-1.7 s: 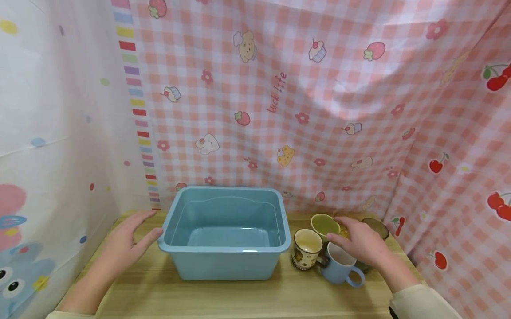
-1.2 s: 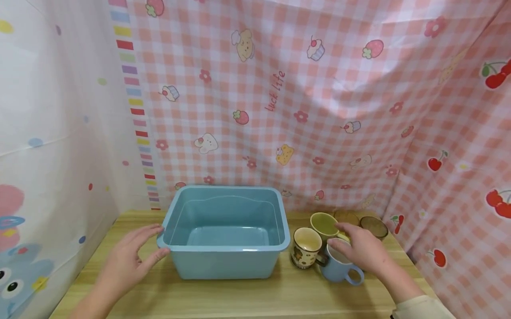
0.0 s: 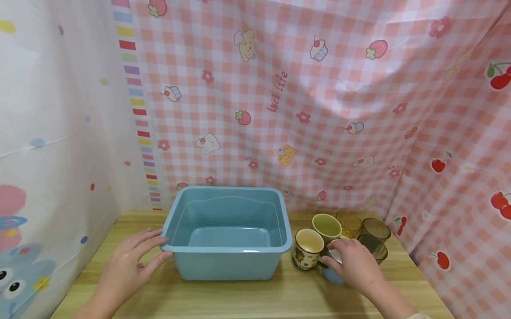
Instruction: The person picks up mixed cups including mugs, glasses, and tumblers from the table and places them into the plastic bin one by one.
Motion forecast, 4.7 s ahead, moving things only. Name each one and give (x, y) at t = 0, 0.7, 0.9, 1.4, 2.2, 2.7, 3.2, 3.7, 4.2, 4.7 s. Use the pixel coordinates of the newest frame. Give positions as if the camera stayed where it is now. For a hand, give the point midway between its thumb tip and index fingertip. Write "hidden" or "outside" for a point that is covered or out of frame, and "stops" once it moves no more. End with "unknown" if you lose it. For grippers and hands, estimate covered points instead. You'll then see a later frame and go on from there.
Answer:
right hand: (320, 250) (318, 254) (318, 254) (317, 257) (311, 259) (310, 260) (309, 260) (310, 260) (312, 257) (314, 252)

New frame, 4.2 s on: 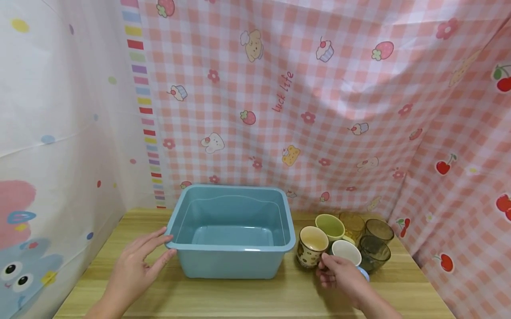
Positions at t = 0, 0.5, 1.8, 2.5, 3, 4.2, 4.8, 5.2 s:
cream mug with brown pattern: (311, 247) (313, 240) (315, 226) (318, 219) (318, 212) (313, 200) (306, 197) (299, 196)
right hand: (315, 257) (317, 252) (320, 238) (322, 233) (322, 227) (319, 217) (312, 213) (306, 212)

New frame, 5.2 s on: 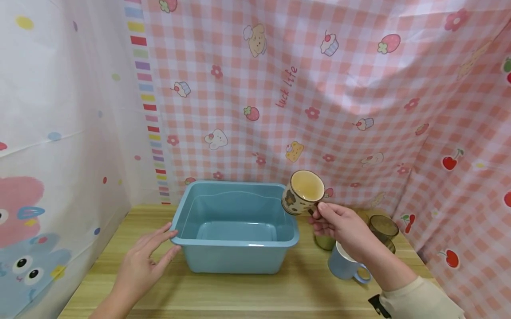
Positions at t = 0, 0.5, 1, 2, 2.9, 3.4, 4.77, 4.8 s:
cream mug with brown pattern: (303, 192) (293, 192) (282, 192) (255, 194) (234, 200) (224, 200) (207, 218) (207, 218)
right hand: (310, 208) (302, 207) (293, 207) (268, 208) (250, 210) (240, 206) (224, 221) (224, 222)

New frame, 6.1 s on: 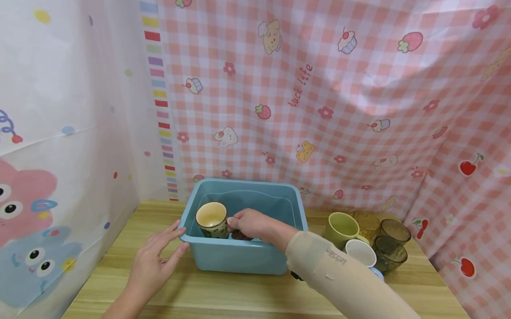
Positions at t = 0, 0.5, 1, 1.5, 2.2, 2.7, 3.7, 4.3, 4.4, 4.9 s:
cream mug with brown pattern: (212, 222) (210, 226) (208, 231) stops
right hand: (228, 224) (227, 228) (226, 233) (225, 236) (227, 242) (224, 237) (227, 219) (229, 211) (230, 211) (241, 211)

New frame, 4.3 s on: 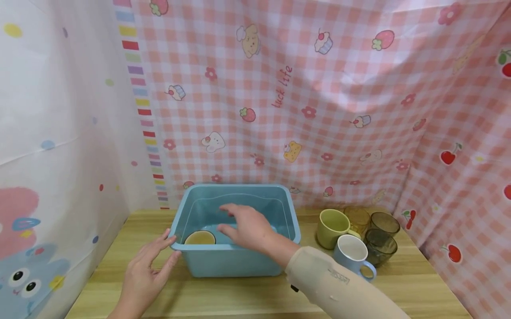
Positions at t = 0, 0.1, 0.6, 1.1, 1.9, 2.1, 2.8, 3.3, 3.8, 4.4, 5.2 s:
right hand: (219, 215) (220, 215) (230, 215) (255, 215) (287, 215) (297, 216) (337, 221) (359, 231) (363, 246) (358, 260) (358, 262)

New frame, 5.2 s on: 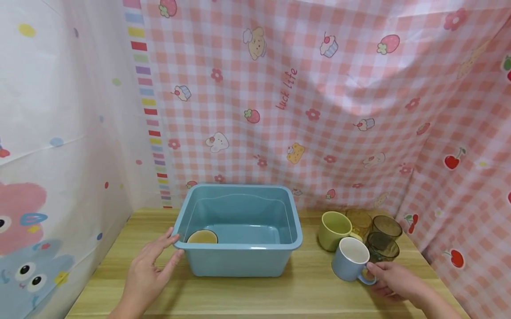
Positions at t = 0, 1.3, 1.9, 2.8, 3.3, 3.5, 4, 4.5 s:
light blue mug with white interior: (350, 259) (357, 258) (361, 248) (354, 222) (338, 214) (333, 213) (322, 212) (312, 211)
right hand: (360, 265) (366, 268) (374, 260) (368, 233) (354, 222) (348, 220) (338, 217) (330, 216)

